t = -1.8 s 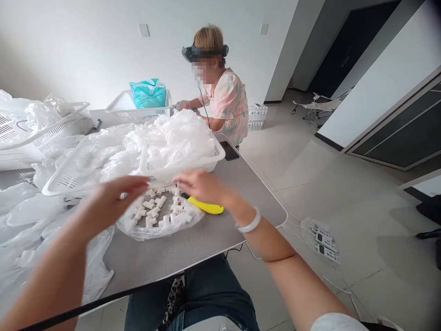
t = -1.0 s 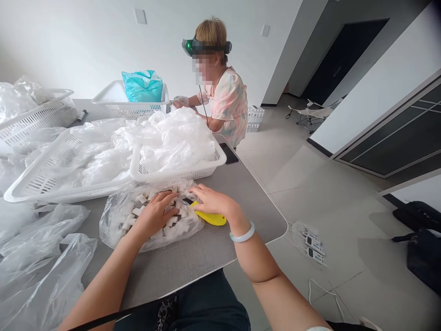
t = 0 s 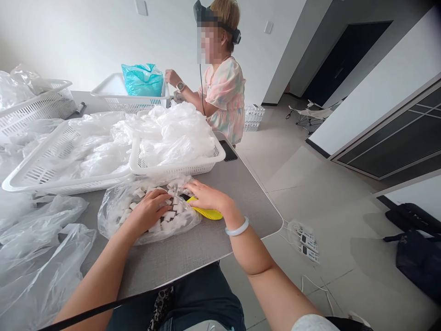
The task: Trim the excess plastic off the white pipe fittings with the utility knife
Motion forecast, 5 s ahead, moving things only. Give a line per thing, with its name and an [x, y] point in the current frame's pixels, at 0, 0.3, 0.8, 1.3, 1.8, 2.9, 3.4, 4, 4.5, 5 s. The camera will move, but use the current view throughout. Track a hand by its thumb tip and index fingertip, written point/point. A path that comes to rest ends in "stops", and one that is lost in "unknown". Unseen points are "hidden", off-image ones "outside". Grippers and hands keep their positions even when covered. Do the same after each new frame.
white plastic pipe fitting: hidden hidden hidden hidden [165, 196] [163, 197] [161, 196] [156, 195] [152, 193] [155, 194]
left hand: [171, 204]/[172, 198] [170, 204]/[171, 197] [167, 202]/[169, 195] [165, 202]/[170, 196] [165, 198]/[165, 195] [163, 200]/[166, 194] [160, 200]/[166, 193] [150, 194]/[159, 190] [148, 188]/[148, 191] [155, 193]/[154, 193]
right hand: [187, 202]/[180, 191] [185, 195]/[181, 193] [176, 185]/[173, 188] [175, 192]/[172, 195] [166, 202]/[164, 200] [166, 201]/[166, 203] [171, 204]/[166, 216] [161, 202]/[152, 200] [170, 204]/[159, 214] [166, 212]/[158, 220]

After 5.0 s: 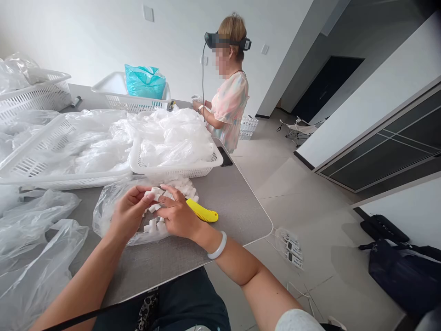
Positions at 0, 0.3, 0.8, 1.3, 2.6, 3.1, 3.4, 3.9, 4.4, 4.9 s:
left hand: [155, 192]/[152, 193] [153, 194]/[150, 192] [147, 187]/[145, 182] [160, 200]/[156, 194] [156, 196]/[158, 194] [157, 199]/[157, 194] [157, 200]/[159, 195] [157, 198]/[159, 194] [153, 197]/[164, 197] [155, 197]/[153, 194]
right hand: [162, 212]/[153, 221] [158, 219]/[147, 232] [156, 209]/[146, 214] [162, 200]/[157, 192] [164, 198]/[157, 200] [161, 198]/[160, 192] [161, 198]/[159, 192] [167, 199]/[159, 197] [162, 209]/[150, 219] [162, 197]/[160, 190]

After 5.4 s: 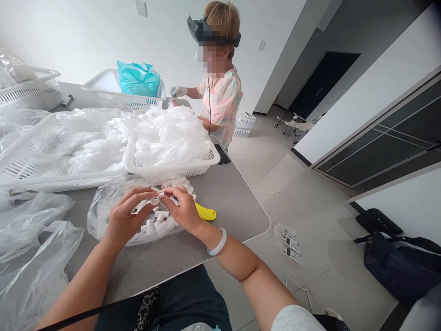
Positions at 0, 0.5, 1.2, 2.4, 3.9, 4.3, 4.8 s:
yellow utility knife: [203, 212] [203, 212] [203, 212] [194, 201] [170, 197] stops
left hand: [154, 199]/[157, 195] [154, 198]/[157, 194] [153, 198]/[160, 200] [154, 195]/[155, 189] [158, 201]/[167, 194] [162, 201]/[166, 195] [162, 200]/[163, 192]
right hand: [155, 196]/[155, 194] [166, 198]/[154, 201] [156, 212]/[147, 221] [182, 184]/[175, 178] [155, 201]/[171, 204] [155, 201]/[170, 205] [154, 204]/[169, 207]

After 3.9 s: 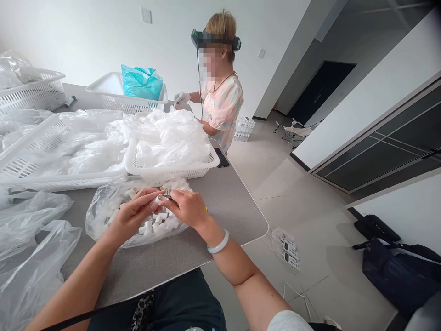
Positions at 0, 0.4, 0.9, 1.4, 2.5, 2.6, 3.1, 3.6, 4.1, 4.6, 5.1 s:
left hand: [158, 203]/[166, 195] [161, 203]/[165, 196] [161, 202]/[162, 194] [160, 203]/[160, 195] [158, 204]/[160, 194] [159, 204]/[159, 195] [153, 200]/[157, 194] [155, 203]/[159, 194] [154, 201]/[158, 196] [154, 199]/[159, 191] [150, 200]/[163, 195]

